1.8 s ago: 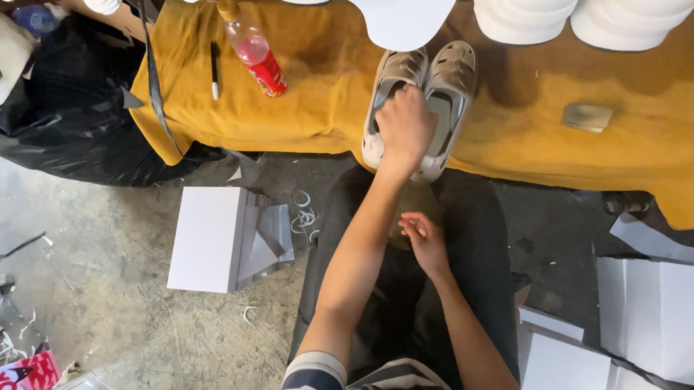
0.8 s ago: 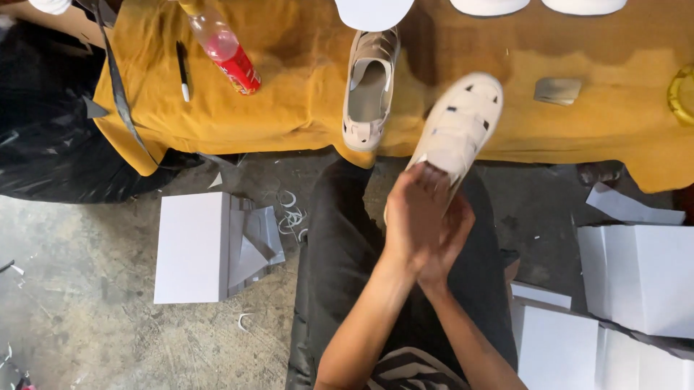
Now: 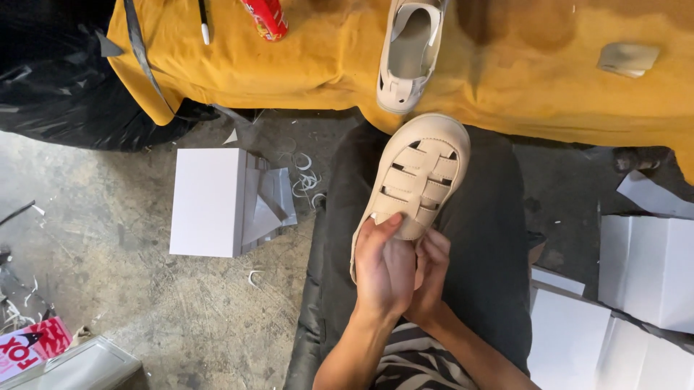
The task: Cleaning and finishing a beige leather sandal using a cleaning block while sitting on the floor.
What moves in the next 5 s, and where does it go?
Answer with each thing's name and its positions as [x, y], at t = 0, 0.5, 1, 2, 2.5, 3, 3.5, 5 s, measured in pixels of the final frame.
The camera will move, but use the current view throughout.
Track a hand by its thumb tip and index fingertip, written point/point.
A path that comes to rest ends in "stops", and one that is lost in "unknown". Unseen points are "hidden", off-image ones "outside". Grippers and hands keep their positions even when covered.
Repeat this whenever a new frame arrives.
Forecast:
beige leather sandal: [409, 200] [340, 234] [382, 210] [347, 238] [357, 234] [359, 240] [367, 255] [360, 215]
folded tan cleaning block: [628, 58] [601, 59] [548, 101] [435, 190] [398, 167] [407, 135] [425, 207] [366, 224]
left hand: [396, 221]/[408, 190] [332, 240]/[345, 230] [357, 230]/[374, 212] [348, 249]/[353, 233] [368, 249]/[365, 235] [372, 261]/[364, 241] [371, 278]/[367, 251] [339, 239]/[343, 239]
right hand: [381, 272]/[418, 240] [613, 82]/[618, 66] unknown

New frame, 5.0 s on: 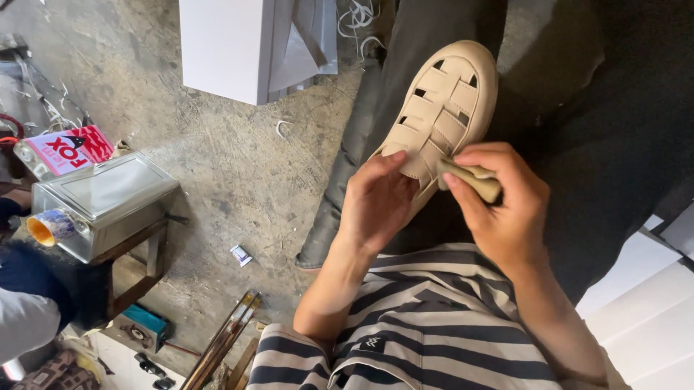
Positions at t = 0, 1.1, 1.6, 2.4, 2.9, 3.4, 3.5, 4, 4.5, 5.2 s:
beige leather sandal: [434, 128] [421, 132] [422, 139] [437, 139] [435, 138] [446, 136] [442, 145] [444, 145] [439, 154] [451, 161]
folded tan cleaning block: [470, 180] [453, 177] [561, 138] [507, 107] [464, 160] [462, 173] [534, 100] [492, 171] [500, 118] [610, 111]
left hand: [397, 157]/[402, 159] [378, 147]/[390, 144] [382, 158]/[401, 146] [424, 166]/[445, 150] [438, 170]/[456, 161] [461, 198]/[474, 178] [460, 196]/[468, 162] [458, 199]/[472, 184] [458, 202]/[467, 183] [449, 192]/[456, 181]
right hand: [448, 174]/[464, 160] [439, 153]/[454, 146] [536, 129]/[558, 111] [479, 95]/[500, 87] [457, 134]/[471, 126] [463, 156]/[462, 148] [493, 104]/[495, 104] [482, 161]/[478, 149] [482, 112]/[487, 107] [582, 101]/[609, 91]

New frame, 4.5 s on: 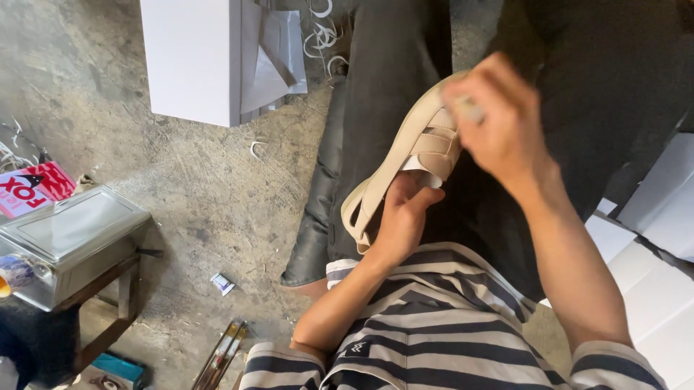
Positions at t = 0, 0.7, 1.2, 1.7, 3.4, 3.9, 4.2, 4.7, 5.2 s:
beige leather sandal: [412, 149] [423, 154] [420, 170] [392, 162] [387, 172] [390, 176] [398, 173] [397, 178] [420, 170]
folded tan cleaning block: [464, 108] [561, 94] [549, 141] [404, 195] [653, 99] [479, 146] [505, 144] [431, 180] [384, 229]
left hand: [435, 194]/[441, 175] [425, 184]/[431, 173] [442, 196]/[444, 181] [424, 220]/[418, 221] [424, 191]/[421, 185] [423, 193]/[423, 183] [437, 190]/[435, 177] [445, 189]/[441, 173] [440, 201]/[436, 191]
right hand: [447, 104]/[451, 99] [536, 86]/[558, 75] [527, 121]/[546, 109] [409, 169]/[401, 162] [643, 128]/[668, 98] [458, 158]/[455, 136] [485, 151]/[482, 138] [427, 173]/[418, 160] [394, 213]/[378, 219]

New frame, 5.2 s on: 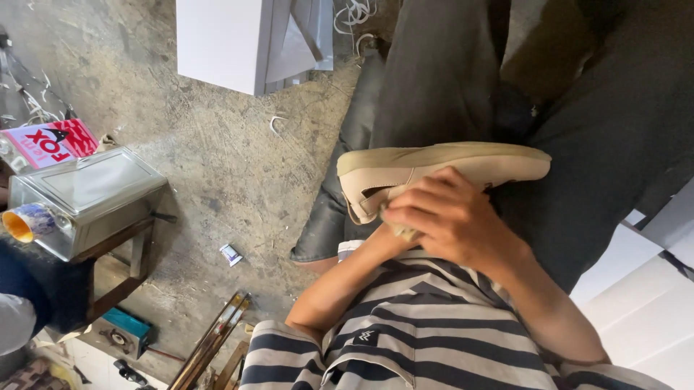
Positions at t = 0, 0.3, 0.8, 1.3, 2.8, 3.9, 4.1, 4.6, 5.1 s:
beige leather sandal: [439, 168] [426, 175] [419, 213] [439, 208] [428, 220] [461, 208] [454, 209] [438, 206] [439, 197]
folded tan cleaning block: [399, 224] [435, 223] [500, 182] [493, 186] [452, 180] [521, 176] [511, 187] [535, 168] [415, 268]
left hand: [457, 201]/[454, 191] [450, 210]/[446, 201] [411, 266]/[410, 257] [448, 246]/[431, 250] [435, 183]/[426, 163] [477, 198]/[450, 146] [453, 199]/[436, 145] [435, 202]/[428, 140] [413, 197]/[419, 151]
right hand: [411, 209]/[393, 213] [436, 204]/[428, 206] [484, 194]/[489, 169] [475, 192]/[483, 173] [443, 164]/[446, 156] [505, 166]/[519, 165] [483, 181]/[498, 163] [507, 164]/[525, 144] [430, 254]/[413, 244]

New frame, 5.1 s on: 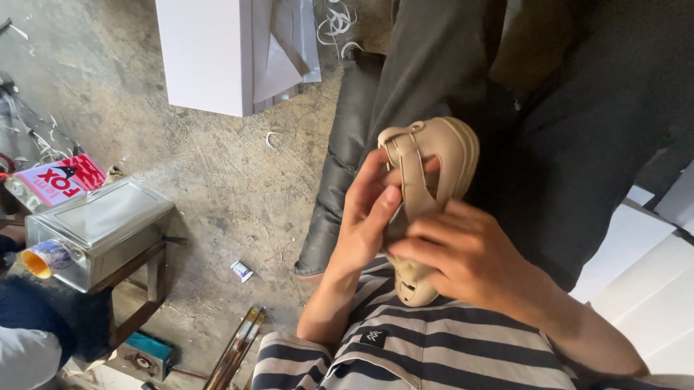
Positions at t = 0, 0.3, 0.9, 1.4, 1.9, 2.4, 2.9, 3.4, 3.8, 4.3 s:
beige leather sandal: [425, 195] [429, 227] [472, 226] [439, 250] [470, 235] [513, 250] [477, 191] [477, 167] [484, 165] [499, 208]
folded tan cleaning block: [408, 266] [588, 229] [521, 264] [513, 269] [526, 293] [693, 309] [560, 254] [503, 276] [511, 264] [687, 261]
left hand: [399, 197]/[402, 151] [399, 227]/[420, 188] [485, 270]/[488, 234] [505, 294]/[510, 271] [495, 282]/[505, 246] [494, 327]/[503, 308] [482, 277]/[476, 234] [483, 253]/[479, 212] [489, 242]/[497, 194] [518, 304]/[511, 233]
right hand: [423, 252]/[404, 243] [539, 227]/[574, 200] [481, 249]/[496, 241] [488, 272]/[490, 251] [499, 290]/[504, 269] [671, 311]/outside [516, 237]/[544, 239] [482, 240]/[515, 235] [489, 234]/[526, 228] [652, 247]/[693, 226]

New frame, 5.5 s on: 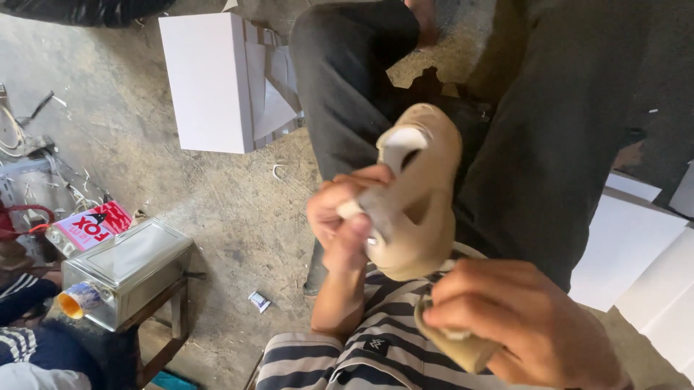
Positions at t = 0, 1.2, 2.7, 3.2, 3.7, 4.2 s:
beige leather sandal: [414, 193] [407, 165] [427, 146] [413, 164] [409, 159] [407, 162]
folded tan cleaning block: [455, 338] [404, 253] [403, 213] [471, 138] [468, 139] [472, 90]
left hand: [368, 231]/[380, 219] [342, 213]/[352, 213] [397, 231]/[365, 184] [387, 240]/[372, 187] [393, 229]/[394, 185] [400, 227]/[395, 179]
right hand: [457, 334]/[440, 319] [390, 232]/[389, 228] [393, 205]/[381, 204] [445, 131]/[455, 127] [441, 135]/[443, 139] [455, 87]/[466, 73]

